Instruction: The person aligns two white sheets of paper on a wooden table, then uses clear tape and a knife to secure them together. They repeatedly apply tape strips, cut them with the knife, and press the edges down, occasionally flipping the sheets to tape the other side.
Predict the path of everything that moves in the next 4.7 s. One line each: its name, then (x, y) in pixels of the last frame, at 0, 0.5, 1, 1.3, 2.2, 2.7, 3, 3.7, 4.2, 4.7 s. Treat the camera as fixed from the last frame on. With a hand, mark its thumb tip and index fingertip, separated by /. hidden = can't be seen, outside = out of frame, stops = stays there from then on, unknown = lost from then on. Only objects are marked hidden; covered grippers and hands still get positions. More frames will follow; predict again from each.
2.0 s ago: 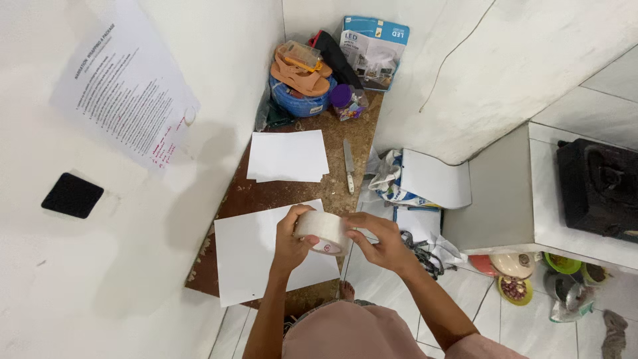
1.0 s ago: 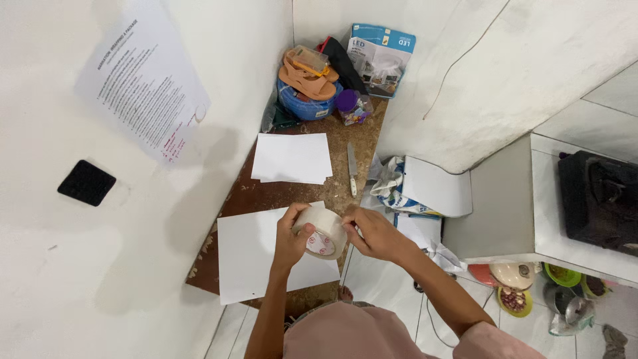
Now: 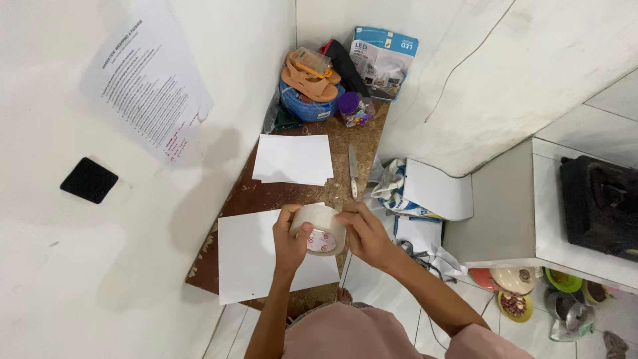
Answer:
roll of clear tape: (319, 230) (317, 231) (316, 231) (320, 235) (327, 236) (336, 229) (337, 228) (337, 236) (316, 215) (309, 204)
knife with white handle: (353, 171) (353, 171) (353, 171) (353, 171) (353, 171) (353, 171) (353, 171) (353, 171) (353, 158) (365, 154)
small strip of clear tape: hidden hidden hidden hidden hidden hidden hidden hidden (311, 189) (303, 177)
left hand: (311, 222)/(306, 213) (305, 229)/(302, 211) (301, 231)/(300, 211) (301, 232)/(305, 213) (299, 223)/(319, 215) (323, 218)/(323, 204) (356, 251)/(331, 197) (352, 255)/(339, 209) (329, 232)/(309, 191) (323, 222)/(303, 179)
right hand: (346, 223)/(342, 215) (349, 225)/(343, 225) (345, 231)/(343, 230) (349, 229)/(346, 231) (355, 226)/(354, 228) (351, 196)/(351, 196) (348, 195)/(347, 195) (341, 203)/(340, 201) (343, 171)/(352, 161) (369, 171)/(371, 169)

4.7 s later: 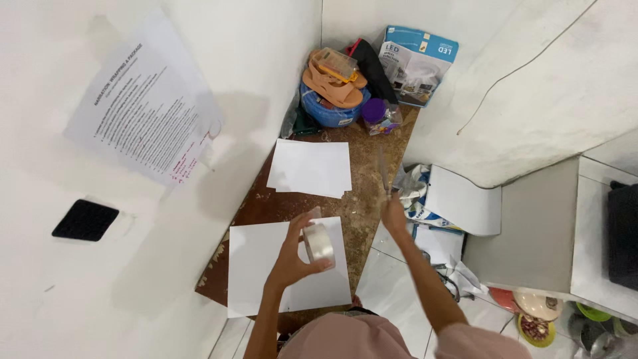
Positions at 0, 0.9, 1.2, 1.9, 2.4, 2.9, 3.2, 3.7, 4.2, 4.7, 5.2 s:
roll of clear tape: (318, 245) (324, 276) (321, 278) (317, 276) (312, 275) (313, 276) (314, 276) (302, 274) (303, 275) (317, 279) (291, 258)
knife with white handle: (384, 177) (373, 265) (368, 263) (365, 260) (372, 260) (367, 258) (369, 257) (403, 244) (365, 190) stops
small strip of clear tape: (314, 213) (329, 240) (327, 240) (323, 239) (318, 238) (322, 239) (323, 240) (300, 234) (291, 234) (321, 237) (340, 239)
left hand: (331, 267)/(314, 215) (334, 295)/(327, 236) (333, 297)/(326, 237) (329, 296)/(321, 238) (324, 295)/(318, 237) (325, 297)/(319, 240) (325, 298)/(319, 241) (313, 291)/(297, 235) (312, 295)/(293, 239) (322, 297)/(315, 239) (299, 270)/(299, 230)
right hand: (387, 196)/(389, 192) (400, 279)/(399, 267) (393, 277)/(393, 264) (388, 277)/(389, 264) (399, 277)/(399, 265) (392, 275)/(393, 265) (391, 275)/(393, 264) (401, 250)/(402, 241) (348, 214)/(366, 198) (326, 242)/(325, 229) (344, 238)/(346, 237)

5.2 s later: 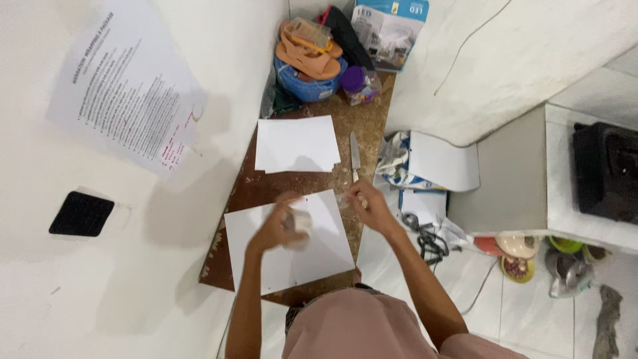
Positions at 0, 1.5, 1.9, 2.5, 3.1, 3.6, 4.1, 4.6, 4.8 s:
roll of clear tape: (297, 226) (243, 194) stops
small strip of clear tape: (343, 200) (309, 259) (300, 263) (295, 267) stops
left hand: (307, 237)/(300, 199) (295, 294)/(291, 277) (297, 294)/(293, 280) stops
right hand: (347, 198)/(348, 198) (308, 258)/(311, 258) (298, 262)/(303, 262) (294, 265)/(301, 264) stops

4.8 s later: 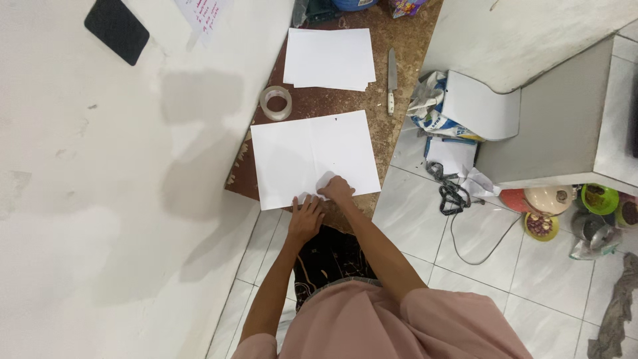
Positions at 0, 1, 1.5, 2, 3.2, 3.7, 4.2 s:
left hand: (323, 214)/(320, 204) (322, 216)/(320, 202) (320, 221)/(318, 205) (320, 217)/(317, 204) (301, 203)/(287, 188) (268, 185)/(255, 185) (301, 205)/(295, 198)
right hand: (317, 193)/(327, 195) (317, 194)/(327, 192) (317, 196)/(333, 183) (317, 197)/(332, 184) (326, 188)/(333, 189) (354, 172)/(377, 161) (360, 176)/(360, 177)

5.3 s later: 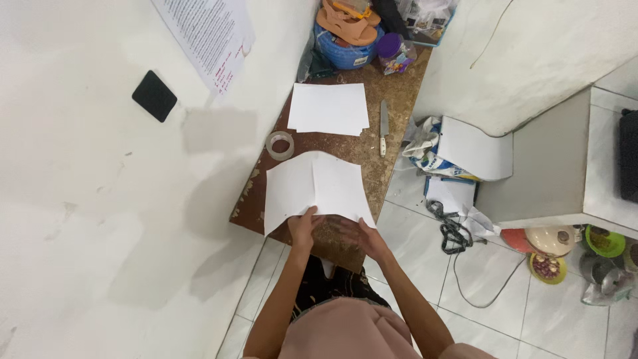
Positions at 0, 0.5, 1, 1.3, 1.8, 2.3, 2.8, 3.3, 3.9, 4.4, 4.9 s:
two joined white paper sheets: (315, 183) (297, 184) (312, 185) (309, 201) (315, 204) (320, 204) (322, 201) (321, 203) stops
left hand: (314, 207)/(313, 206) (282, 171)/(276, 174) (321, 220)/(327, 211) (317, 247)/(314, 226) (320, 202)/(316, 174) (323, 208)/(316, 175) (327, 208)/(318, 175) (328, 202)/(318, 171) (329, 201)/(318, 171) (327, 202)/(318, 171) (326, 202)/(315, 175)
right hand: (363, 217)/(348, 217) (360, 209)/(361, 204) (379, 213)/(381, 210) (375, 216)/(381, 211) (324, 182)/(326, 173) (316, 174)/(313, 147) (317, 164)/(312, 146) (320, 165)/(314, 155) (325, 173)/(314, 157) (336, 181)/(326, 154) (324, 202)/(333, 169)

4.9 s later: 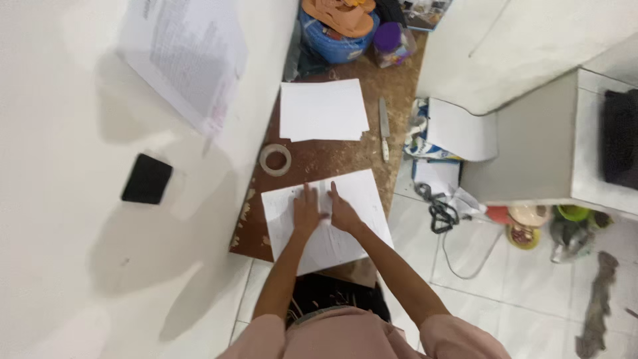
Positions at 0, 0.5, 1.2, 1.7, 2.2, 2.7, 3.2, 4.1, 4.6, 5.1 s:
left hand: (328, 216)/(314, 188) (329, 280)/(328, 249) (332, 272)/(334, 258) (330, 271)/(332, 260) (328, 271)/(332, 262) (331, 269)/(332, 257) (330, 261)/(330, 255) (323, 262)/(330, 257) (320, 261)/(328, 253) (322, 262)/(325, 251)
right hand: (326, 217)/(335, 182) (335, 271)/(333, 242) (336, 274)/(333, 258) (335, 270)/(334, 264) (335, 269)/(334, 263) (339, 258)/(337, 254) (335, 263)/(338, 253) (335, 260)/(340, 254) (328, 261)/(337, 245) (337, 262)/(329, 250)

